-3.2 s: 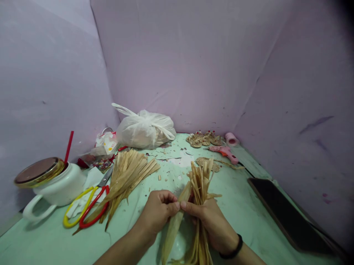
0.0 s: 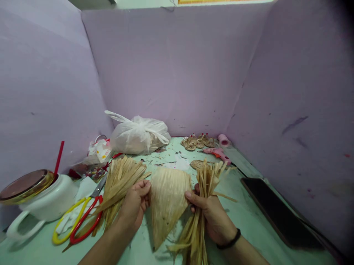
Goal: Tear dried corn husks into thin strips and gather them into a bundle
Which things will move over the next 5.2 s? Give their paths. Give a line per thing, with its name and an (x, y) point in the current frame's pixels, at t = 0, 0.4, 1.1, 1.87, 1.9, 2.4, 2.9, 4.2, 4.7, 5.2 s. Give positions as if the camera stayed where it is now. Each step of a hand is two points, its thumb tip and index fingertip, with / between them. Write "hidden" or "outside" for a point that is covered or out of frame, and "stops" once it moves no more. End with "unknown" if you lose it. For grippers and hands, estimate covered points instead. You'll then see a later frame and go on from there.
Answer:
bundle of thin corn husk strips: (200, 212) (195, 215) (200, 215) (194, 217) (194, 217) (193, 218) (192, 214) (201, 210) (195, 216) (192, 218)
wide pale corn husk: (167, 202) (165, 214) (163, 209) (165, 216) (165, 216) (166, 219) (167, 215) (161, 212) (168, 218) (169, 219)
left hand: (154, 182)/(150, 188) (174, 208)/(180, 200) (170, 197)/(172, 194) (178, 210)/(180, 202) (178, 209)/(180, 203) (178, 213)/(180, 210) (178, 207)/(181, 201) (173, 204)/(176, 199) (181, 212)/(182, 210) (181, 214)/(182, 210)
right hand: (186, 192)/(195, 191) (178, 202)/(187, 203) (184, 191)/(186, 194) (175, 207)/(180, 204) (175, 207)/(180, 203) (175, 210)/(181, 205) (178, 204)/(184, 204) (189, 200)/(191, 195) (176, 206)/(185, 205) (177, 209)/(178, 197)

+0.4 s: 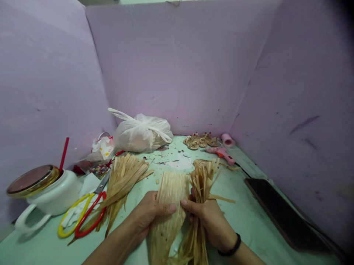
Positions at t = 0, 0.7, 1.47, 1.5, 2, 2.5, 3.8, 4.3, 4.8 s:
bundle of thin corn husk strips: (199, 213) (203, 214) (197, 216) (197, 216) (196, 217) (196, 213) (205, 209) (198, 215) (195, 217)
left hand: (177, 207)/(183, 199) (173, 195)/(175, 192) (181, 208)/(183, 201) (181, 208)/(183, 201) (181, 211)/(183, 208) (181, 205)/(184, 199) (176, 202)/(179, 197) (184, 210)/(184, 208) (184, 212)/(185, 208)
right hand: (181, 200)/(190, 201) (188, 190)/(189, 192) (178, 205)/(183, 202) (179, 205)/(183, 201) (178, 208)/(185, 204) (181, 202)/(187, 202) (192, 199)/(194, 193) (179, 205)/(188, 204) (180, 207)/(181, 195)

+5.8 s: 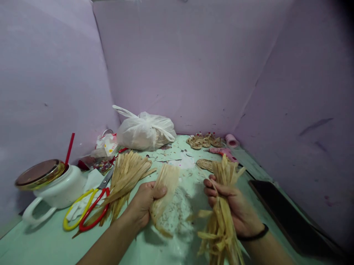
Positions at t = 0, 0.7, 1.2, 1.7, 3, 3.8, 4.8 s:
bundle of thin corn husk strips: (223, 208) (203, 214) (202, 215) (201, 216) (233, 211) (199, 215) (199, 217)
wide pale corn husk: (163, 197) (177, 214) (176, 216) (174, 217) (163, 201) (176, 214) (175, 217)
left hand: (171, 191)/(168, 190) (189, 207)/(189, 205) (187, 207)/(190, 203) (187, 210)/(184, 216) (172, 193)/(171, 192) (189, 205)/(190, 208) (184, 211)/(186, 215)
right hand: (210, 182)/(214, 178) (182, 204)/(188, 204) (183, 207)/(191, 205) (182, 210)/(191, 204) (218, 188)/(218, 180) (183, 197)/(187, 206) (182, 210)/(185, 206)

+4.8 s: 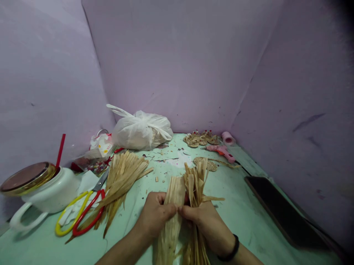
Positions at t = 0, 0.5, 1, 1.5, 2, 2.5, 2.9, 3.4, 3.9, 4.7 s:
bundle of thin corn husk strips: (196, 216) (198, 213) (232, 206) (196, 210) (198, 208) (198, 213) (196, 217) (198, 214) (228, 206) (197, 214)
wide pale corn husk: (171, 217) (171, 214) (158, 198) (171, 212) (172, 210) (172, 215) (171, 220) (171, 214) (158, 195) (174, 217)
left hand: (181, 210)/(182, 215) (181, 201)/(185, 200) (169, 192)/(166, 195) (186, 206)/(186, 205) (181, 206)/(182, 204) (182, 209)/(181, 209) (181, 211)/(179, 218) (180, 204)/(182, 203) (167, 190)/(165, 189) (186, 208)/(182, 211)
right hand: (178, 209)/(181, 206) (186, 204)/(191, 197) (223, 184)/(221, 175) (177, 201)/(179, 200) (178, 204)/(177, 192) (176, 208)/(177, 194) (176, 211)/(175, 200) (183, 202)/(182, 194) (211, 179)/(212, 172) (176, 206)/(181, 201)

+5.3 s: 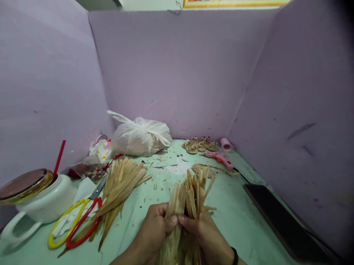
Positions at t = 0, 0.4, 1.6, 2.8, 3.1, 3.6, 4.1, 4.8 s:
bundle of thin corn husk strips: (194, 221) (194, 219) (201, 221) (195, 225) (203, 219) (235, 212) (197, 218) (196, 217)
wide pale corn husk: (174, 222) (173, 220) (165, 220) (175, 228) (173, 227) (146, 213) (175, 222) (175, 220)
left hand: (185, 218)/(182, 221) (185, 212)/(181, 225) (174, 207)/(169, 206) (185, 217)/(184, 221) (175, 207)/(170, 211) (159, 195)/(153, 196) (186, 227)/(181, 220) (181, 213)/(173, 219)
right hand: (177, 218)/(178, 207) (177, 214)/(179, 214) (186, 201)/(190, 198) (181, 219)/(183, 217) (190, 210)/(194, 206) (228, 193)/(224, 181) (175, 214)/(180, 209) (176, 213)/(178, 208)

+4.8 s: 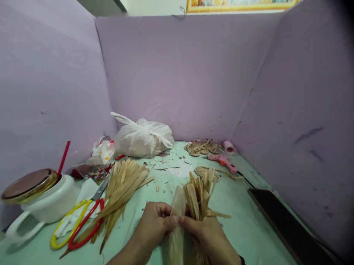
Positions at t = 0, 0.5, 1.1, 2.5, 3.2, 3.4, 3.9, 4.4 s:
bundle of thin corn husk strips: (199, 222) (199, 223) (204, 221) (198, 227) (198, 231) (198, 230) (196, 232) (203, 221)
wide pale corn husk: (177, 225) (177, 225) (175, 225) (175, 229) (178, 235) (178, 236) (179, 236) (175, 213)
left hand: (184, 217)/(175, 223) (181, 219)/(175, 228) (176, 205)/(173, 213) (186, 214)/(181, 224) (182, 224)/(177, 233) (182, 224)/(176, 231) (179, 225)/(179, 234) (157, 187)/(155, 191)
right hand: (178, 217)/(181, 212) (179, 219)/(181, 210) (189, 211)/(192, 207) (185, 218)/(181, 217) (180, 223)/(183, 222) (179, 221)/(183, 222) (184, 223)/(189, 229) (189, 202)/(192, 206)

